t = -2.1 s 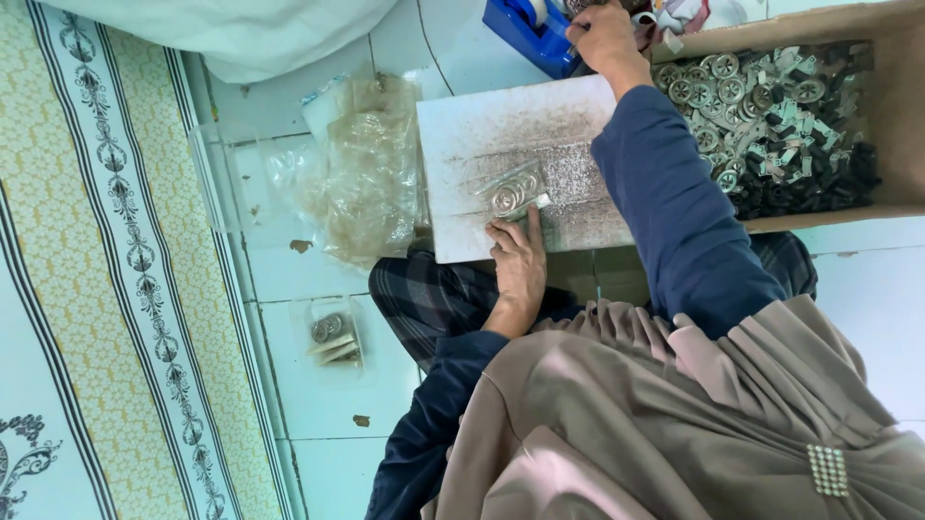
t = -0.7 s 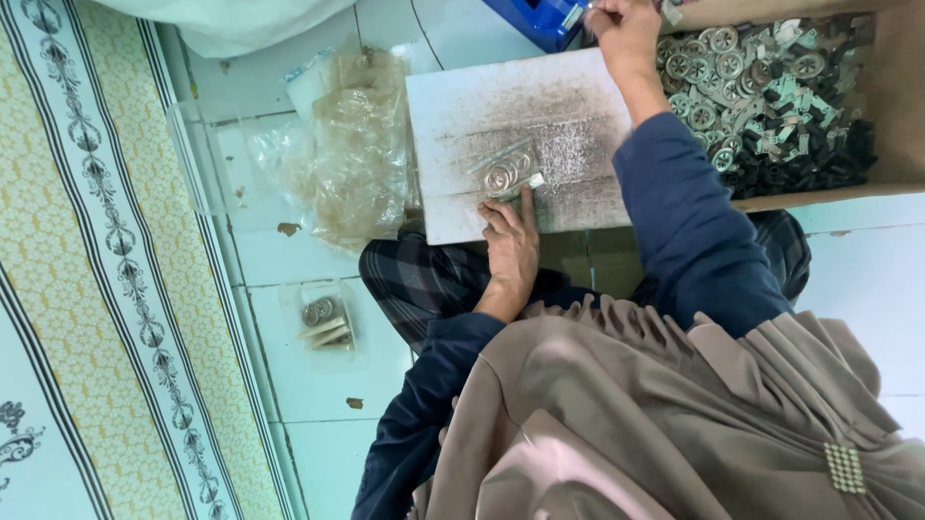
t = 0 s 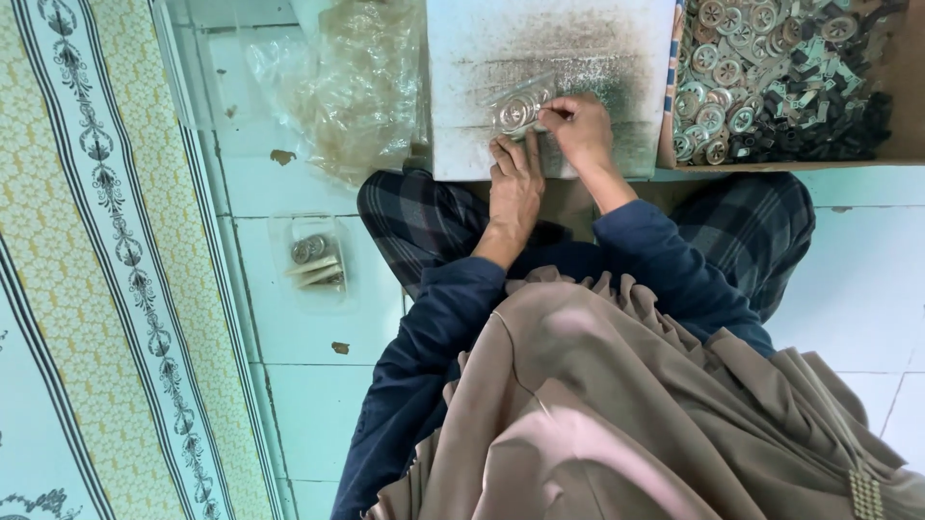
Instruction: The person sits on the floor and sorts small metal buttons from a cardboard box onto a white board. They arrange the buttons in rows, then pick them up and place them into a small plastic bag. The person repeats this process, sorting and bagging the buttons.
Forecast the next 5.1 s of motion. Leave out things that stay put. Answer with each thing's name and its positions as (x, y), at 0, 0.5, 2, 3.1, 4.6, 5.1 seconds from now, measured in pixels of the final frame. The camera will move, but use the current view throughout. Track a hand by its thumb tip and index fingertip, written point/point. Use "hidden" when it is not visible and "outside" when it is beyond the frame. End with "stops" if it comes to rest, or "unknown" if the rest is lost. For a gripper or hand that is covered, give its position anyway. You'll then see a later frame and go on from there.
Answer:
small plastic bag of buttons: (523, 110) (530, 105) (286, 249) (335, 241) stops
brown patterned cloth: hidden hidden hidden outside (592, 224) (572, 196)
left hand: (527, 162)/(529, 131) (527, 164)/(531, 130) (252, 264)/(248, 261) (579, 143)/(607, 146) (589, 176)/(597, 172) (580, 144)/(571, 141)
right hand: (540, 112)/(540, 112) (543, 114)/(570, 75) (320, 262)/(312, 233) outside (603, 187)/(579, 159) (677, 200)/(575, 183)

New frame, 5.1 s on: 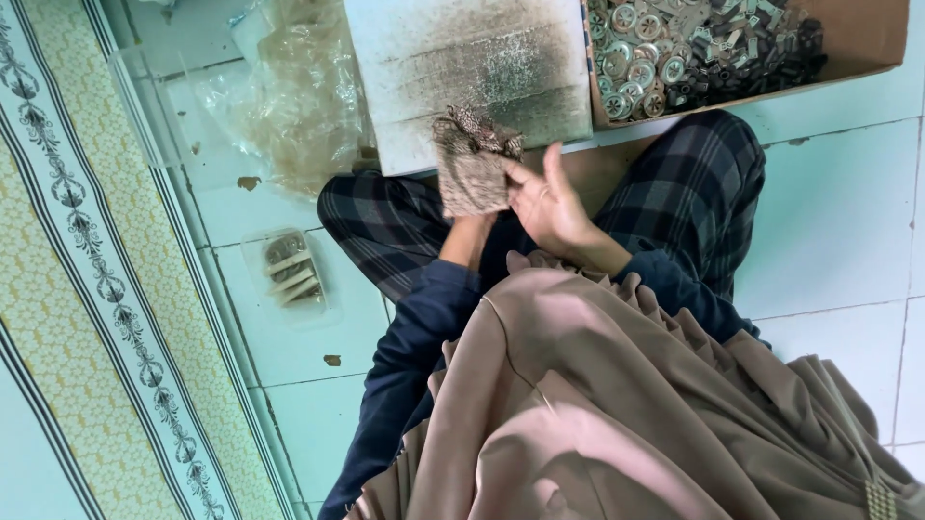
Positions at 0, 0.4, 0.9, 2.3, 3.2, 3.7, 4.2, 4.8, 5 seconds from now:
brown patterned cloth: (473, 163) (517, 163) (472, 152) (521, 149) (529, 2) outside stops
silver metal button: hidden hidden hidden hidden hidden hidden hidden outside (480, 5)
left hand: (485, 119)/(482, 119) (493, 125)/(488, 126) (491, 130)/(492, 131) (523, 161)/(522, 145) (527, 160)/(532, 141) (603, 35)/(620, 16) (593, 48)/(603, 24) outside (473, 7)/outside
right hand: (565, 150)/(483, 154) (550, 129)/(491, 132) (509, 168)/(483, 137) (500, 124)/(509, 127) unknown

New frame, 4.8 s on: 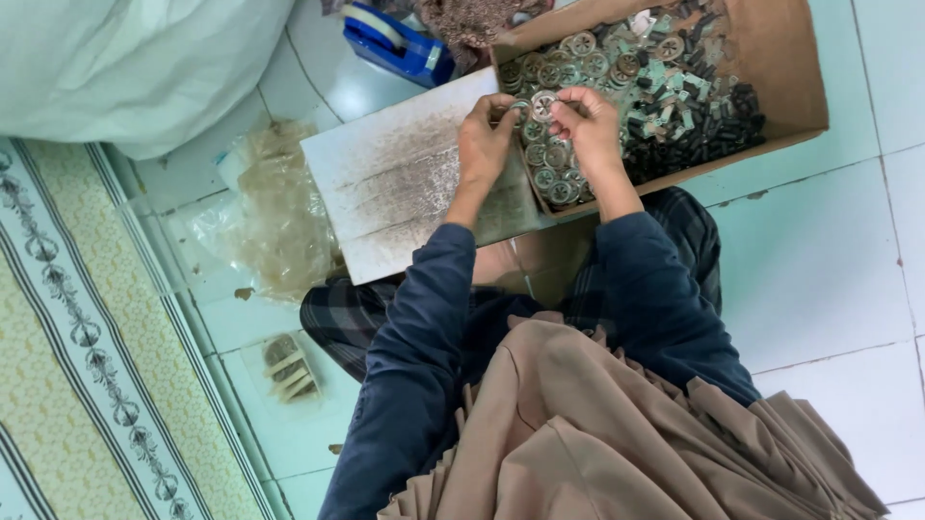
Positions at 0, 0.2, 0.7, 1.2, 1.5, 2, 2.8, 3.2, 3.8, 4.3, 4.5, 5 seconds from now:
silver metal button: (519, 111) (427, 138) (383, 137) stops
silver metal button: (543, 105) (463, 121) (417, 131) (416, 136) stops
silver metal button: hidden hidden hidden hidden hidden (556, 145) (465, 178) (525, 173) (393, 175) (396, 163) stops
silver metal button: hidden hidden hidden hidden (578, 148) (595, 139) (486, 162) (543, 167) (440, 153) (420, 152) stops
left hand: (511, 111)/(510, 101) (424, 134)/(422, 126) (389, 134)/(380, 117) (557, 137)/(566, 117) (553, 160)/(553, 149) (553, 140)/(557, 121) (461, 175)/(455, 164) (538, 162)/(536, 152) (387, 174)/(387, 169) (392, 160)/(390, 153) (396, 158)/(384, 147) (400, 160)/(382, 135)
right hand: (552, 105)/(554, 99) (476, 118)/(477, 112) (437, 120)/(438, 107) (593, 115)/(591, 109) (575, 156)/(579, 138) (603, 133)/(605, 121) (495, 151)/(499, 141) (564, 157)/(564, 151) (445, 150)/(443, 137) (425, 151)/(422, 139) (435, 154)/(435, 127) (432, 144)/(428, 120)

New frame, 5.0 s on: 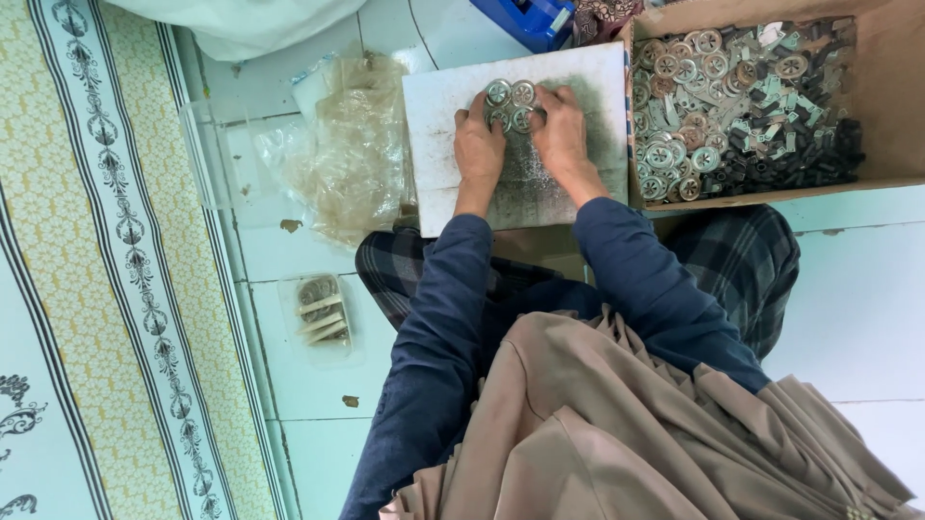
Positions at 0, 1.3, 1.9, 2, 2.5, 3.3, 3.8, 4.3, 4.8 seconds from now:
copper-tinted metal button: hidden hidden (681, 122) (676, 127) (489, 145) (498, 137) (504, 132) stops
copper-tinted metal button: hidden hidden (708, 118) (702, 121) (528, 140) (530, 134) stops
left hand: (495, 121)/(482, 91) (663, 142)/(661, 124) (672, 119)/(670, 114) (661, 122)/(660, 116) (480, 142)/(478, 139) (508, 124)/(504, 108) (649, 152)/(662, 132) (674, 149)/(670, 138) (640, 158)/(656, 136)
right hand: (535, 112)/(538, 85) (684, 124)/(691, 111) (715, 119)/(720, 115) (705, 121)/(710, 117) (536, 140)/(537, 129) (563, 115)/(566, 98) (688, 144)/(686, 127) (690, 147)/(699, 140) (737, 122)/(741, 118)

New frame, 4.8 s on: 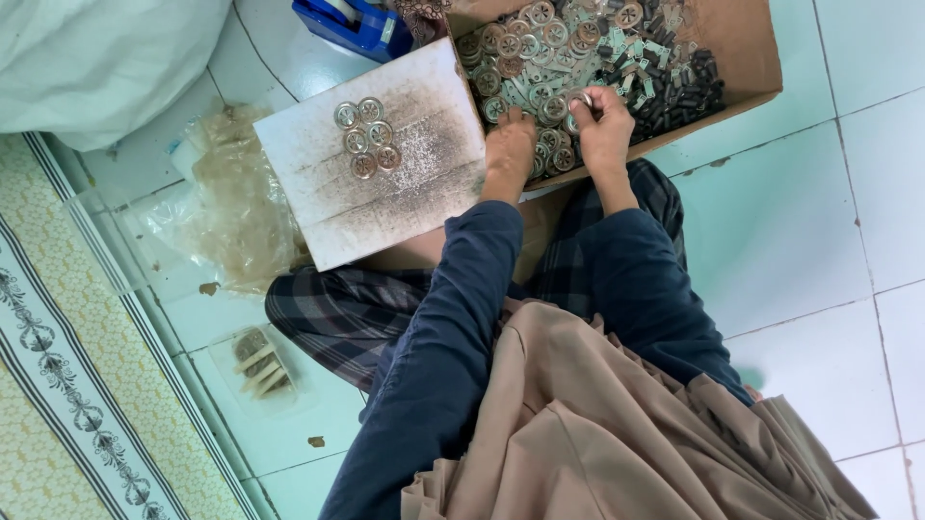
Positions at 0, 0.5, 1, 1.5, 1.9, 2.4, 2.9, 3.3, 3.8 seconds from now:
silver metal button: hidden hidden hidden (535, 127) (415, 153) (382, 181) (379, 184) (373, 187) (373, 187)
silver metal button: (582, 101) (577, 97) (579, 100) (581, 100) (464, 129) (404, 172) (406, 175) (395, 179) (395, 179)
left hand: (516, 152)/(526, 126) (516, 151)/(527, 116) (515, 154)/(532, 123) (544, 126)/(539, 121) (408, 159)/(399, 159) (371, 181)/(365, 180) (368, 186)/(358, 182) (485, 125)/(489, 117) (524, 143)/(529, 114)
right hand: (576, 102)/(578, 97) (572, 99)/(575, 94) (574, 101)/(577, 100) (577, 99)/(576, 97) (466, 133)/(462, 123) (399, 175)/(395, 163) (398, 177)/(393, 162) (527, 117)/(522, 108) (553, 131)/(552, 120)

